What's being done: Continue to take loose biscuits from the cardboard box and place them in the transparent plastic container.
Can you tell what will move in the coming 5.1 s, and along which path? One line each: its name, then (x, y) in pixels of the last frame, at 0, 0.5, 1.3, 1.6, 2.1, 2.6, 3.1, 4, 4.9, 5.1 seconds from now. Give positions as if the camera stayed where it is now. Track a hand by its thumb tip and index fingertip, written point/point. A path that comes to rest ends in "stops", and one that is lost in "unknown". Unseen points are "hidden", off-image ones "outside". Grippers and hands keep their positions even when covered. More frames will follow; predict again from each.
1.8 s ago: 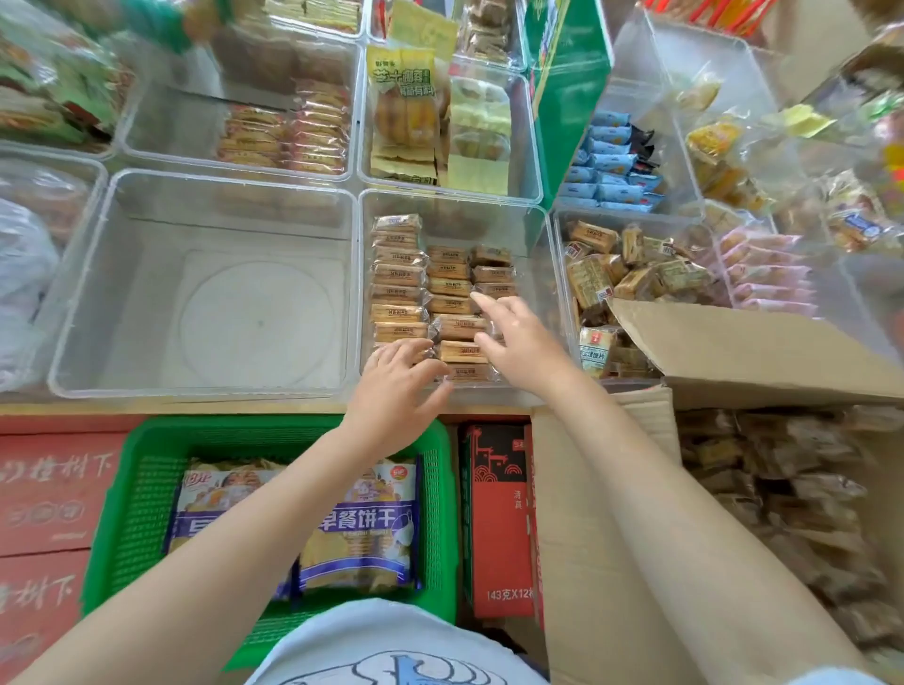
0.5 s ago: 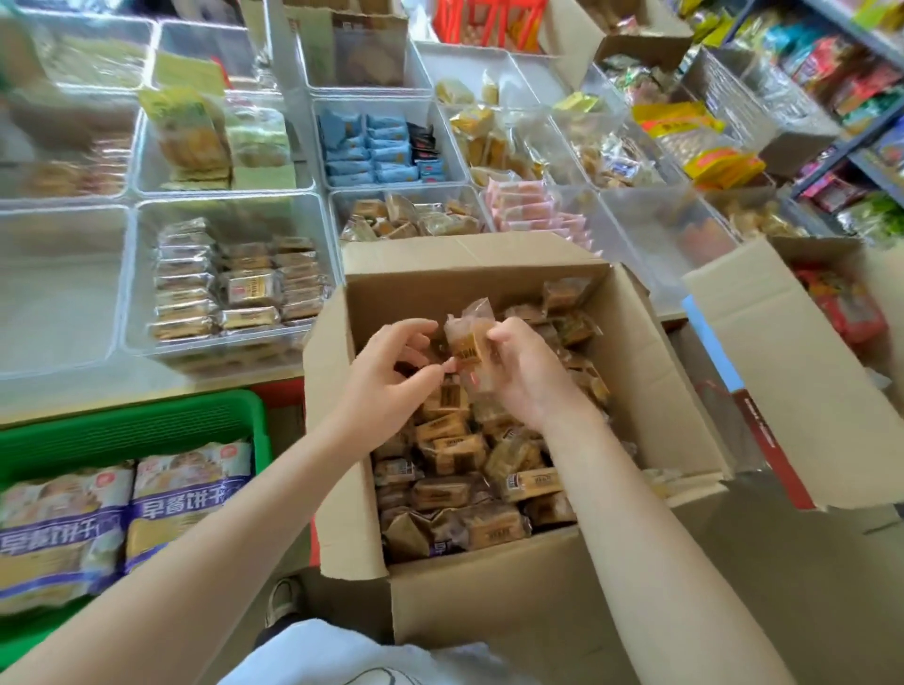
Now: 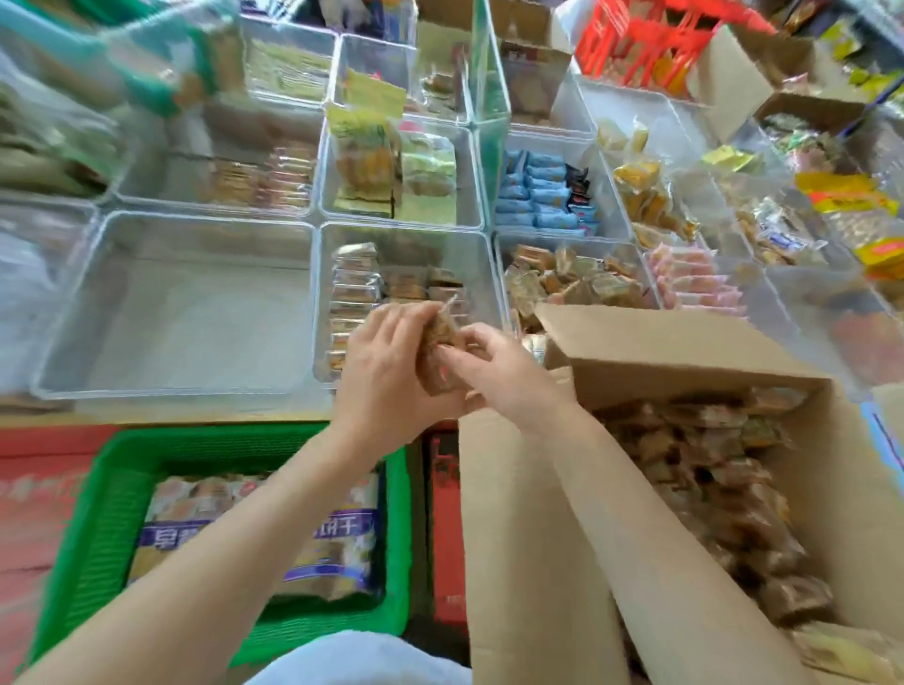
wrapped brown biscuit: (439, 350) (409, 321) stops
wrapped brown biscuit: hidden hidden hidden hidden hidden hidden hidden (702, 412) (400, 290) (400, 306)
left hand: (473, 386)/(431, 308) (374, 360)/(366, 327) (380, 357)/(380, 327) (379, 359)/(379, 326) (376, 360)/(373, 326) (516, 406)/(523, 401) (644, 474)/(636, 480) (679, 409)/(658, 371) (368, 361)/(368, 346) (370, 362)/(367, 349)
right hand: (432, 344)/(435, 347) (403, 339)/(404, 326) (403, 340)/(406, 304) (391, 331)/(403, 313) (385, 342)/(400, 310) (629, 373)/(607, 378) (646, 496)/(633, 469) (735, 407)/(704, 408) (409, 295)/(413, 282) (407, 305)/(406, 298)

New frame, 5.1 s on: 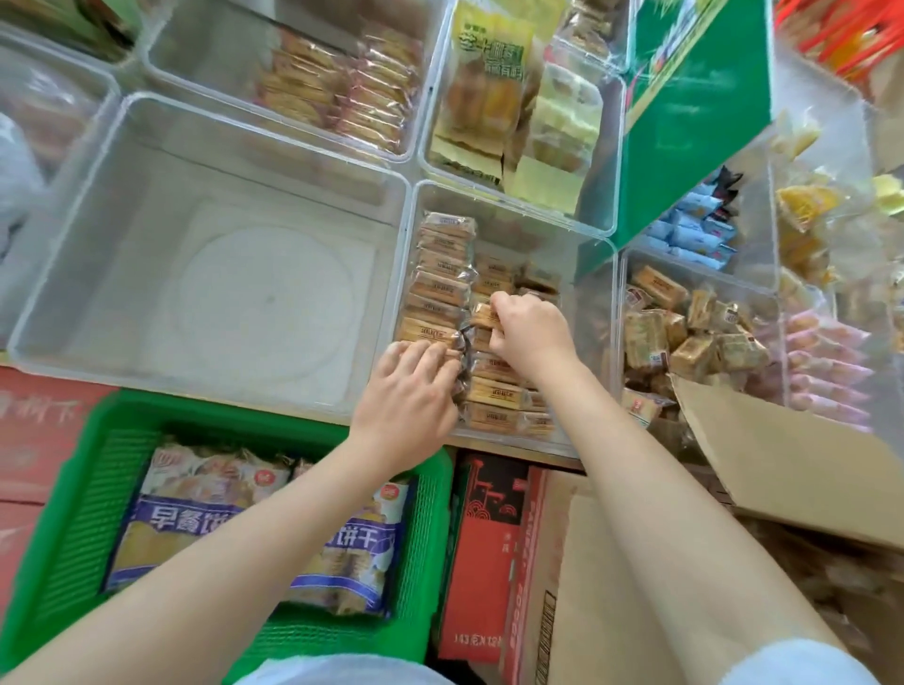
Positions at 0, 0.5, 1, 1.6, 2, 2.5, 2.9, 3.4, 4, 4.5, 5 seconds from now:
wrapped brown biscuit: hidden hidden hidden (828, 567) (818, 570) (750, 544) (537, 388) (539, 287) (494, 296) (499, 301) (499, 301)
left hand: (450, 398)/(444, 370) (457, 390)/(458, 363) outside/(769, 549) (772, 647)/(763, 554) (773, 641)/(762, 554) outside/(796, 515) (535, 367)/(553, 372) (455, 353)/(453, 320) (447, 369)/(442, 329) (457, 383)/(458, 355) outside/(845, 676)
right hand: (504, 323)/(503, 310) (519, 372)/(504, 355) (872, 625)/(845, 609) (816, 569)/(849, 581) (852, 584)/(818, 549) (814, 527)/(708, 505) (613, 349)/(580, 353) (540, 300)/(546, 281) (481, 305)/(491, 284) (500, 361)/(502, 330) (856, 634)/(821, 621)

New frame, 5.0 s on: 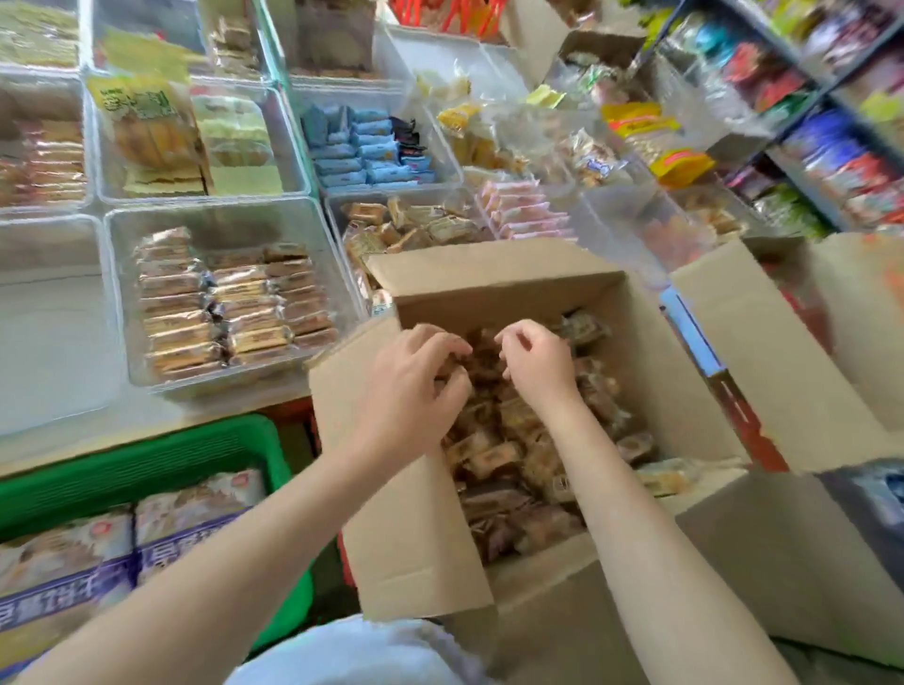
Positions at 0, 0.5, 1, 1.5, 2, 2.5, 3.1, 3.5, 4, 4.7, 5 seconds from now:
wrapped brown biscuit: hidden (495, 339) (480, 350) (286, 278) (237, 216) (230, 263) stops
wrapped brown biscuit: hidden hidden hidden hidden hidden hidden hidden hidden (418, 370) (311, 294) (207, 270)
left hand: (461, 365)/(468, 346) (467, 381)/(466, 357) (485, 384)/(464, 328) (256, 269)/(282, 279) (196, 311)/(168, 276) (190, 319)/(174, 295) (228, 327)/(224, 310) (456, 386)/(397, 319) (446, 382)/(394, 321) (307, 325)/(294, 291) (199, 302)/(181, 260)
right hand: (511, 335)/(495, 341) (496, 355)/(498, 328) (497, 328)/(493, 335) (347, 241)/(328, 292) (243, 232)/(253, 219) (249, 263)/(232, 249) (270, 271)/(256, 273) (509, 330)/(491, 325) (423, 375)/(426, 358) (330, 296)/(325, 281) (233, 279)/(214, 252)

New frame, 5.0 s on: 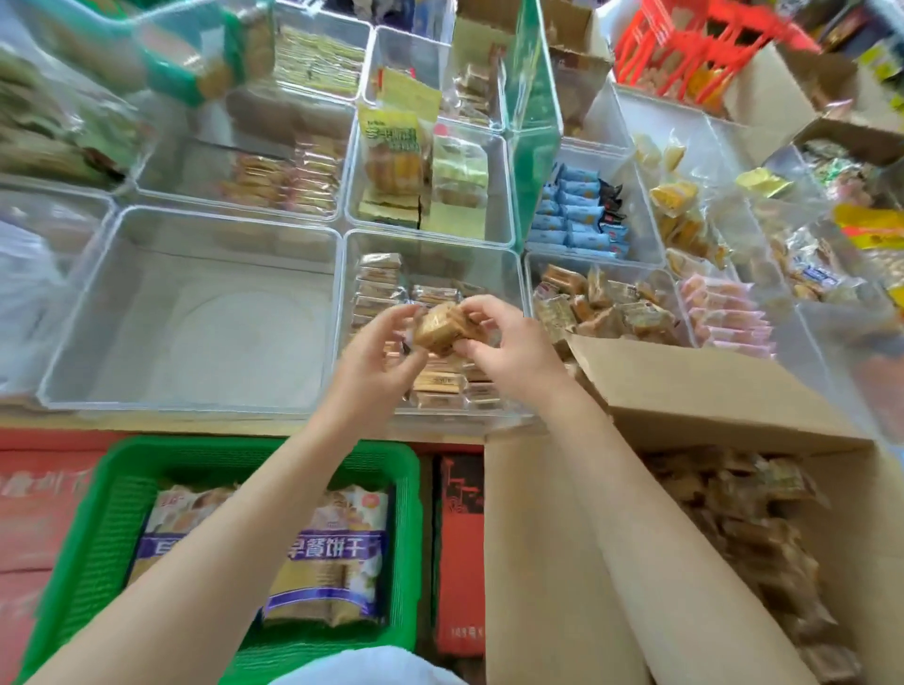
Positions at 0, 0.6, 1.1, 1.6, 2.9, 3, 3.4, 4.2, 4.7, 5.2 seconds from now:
wrapped brown biscuit: (442, 328) (432, 279) (420, 283) (427, 278) stops
wrapped brown biscuit: hidden hidden hidden hidden (686, 463) (665, 449) (469, 355) (444, 245) (423, 264) (427, 265)
left hand: (423, 353)/(420, 309) (377, 334)/(371, 305) (379, 331)/(372, 302) (475, 396)/(474, 374) (685, 536)/(658, 425) (679, 516)/(661, 410) (472, 356)/(457, 334) (399, 321)/(388, 279) (399, 325)/(388, 285) (472, 402)/(479, 399)
right hand: (460, 341)/(453, 312) (438, 275)/(432, 264) (422, 296)/(425, 266) (565, 331)/(543, 334) (726, 452)/(696, 446) (699, 437)/(668, 434) (493, 328)/(471, 347) (455, 253)/(451, 235) (432, 282)/(430, 261) (531, 342)/(509, 343)

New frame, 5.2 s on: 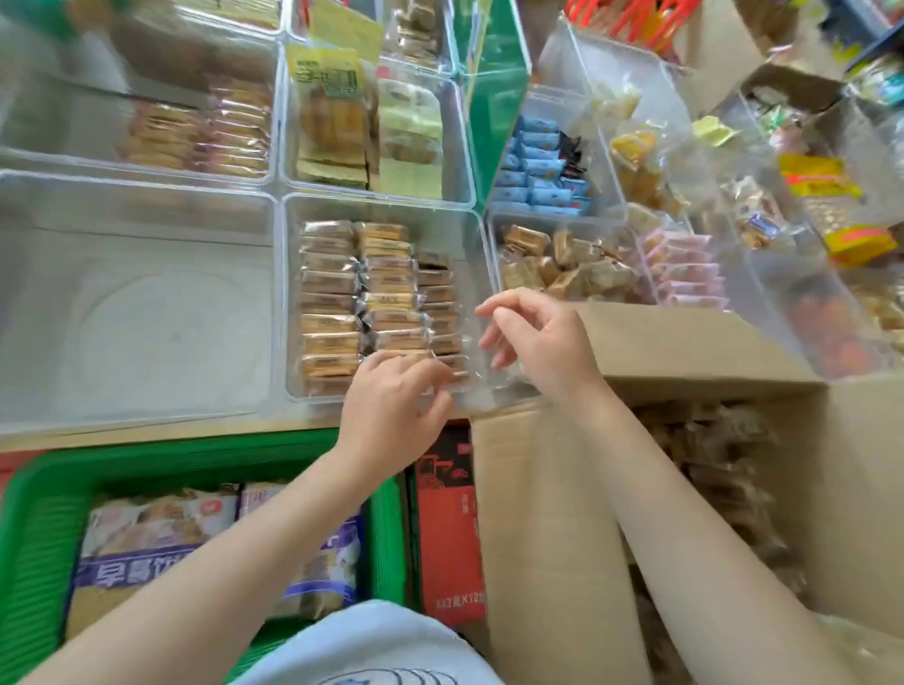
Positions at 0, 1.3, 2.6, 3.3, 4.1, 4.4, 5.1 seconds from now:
wrapped brown biscuit: hidden (639, 455) (452, 372) stops
wrapped brown biscuit: hidden hidden hidden hidden (665, 490) (576, 443) (449, 347)
left hand: (452, 388)/(457, 382) (667, 510)/(643, 463) (375, 437)/(375, 380) (660, 548)/(589, 437) (676, 557)/(609, 462) (592, 468)/(582, 452) (389, 448)/(368, 375)
right hand: (512, 317)/(489, 319) (692, 464)/(659, 470) (454, 379)/(449, 368) (641, 519)/(628, 509) (712, 479)/(663, 494) (605, 448)/(573, 422) (476, 345)/(464, 338)

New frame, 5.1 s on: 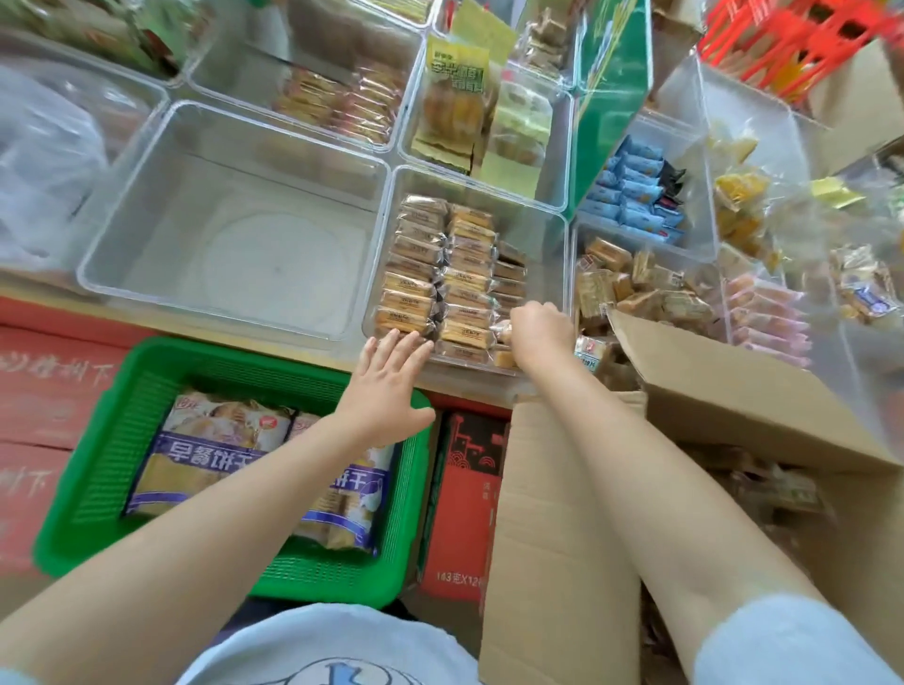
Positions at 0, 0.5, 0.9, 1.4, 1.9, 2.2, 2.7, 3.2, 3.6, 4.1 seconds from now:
wrapped brown biscuit: hidden hidden hidden hidden hidden (784, 476) (593, 328) (511, 314) (501, 321) (531, 332)
left hand: (433, 404)/(430, 335) (431, 400)/(429, 331) (551, 376)/(556, 374) (684, 483)/(654, 480) (689, 480)/(661, 468) (762, 480)/(726, 411) (555, 346)/(571, 316) (443, 359)/(438, 330) (447, 367)/(438, 332) (630, 425)/(630, 414)
right hand: (535, 334)/(524, 326) (521, 358)/(512, 351) (699, 342)/(674, 341) (684, 490)/(678, 485) (608, 446)/(645, 429) (752, 467)/(775, 429) (599, 326)/(592, 302) (536, 304)/(520, 300) (517, 340)/(510, 325) (726, 426)/(702, 413)

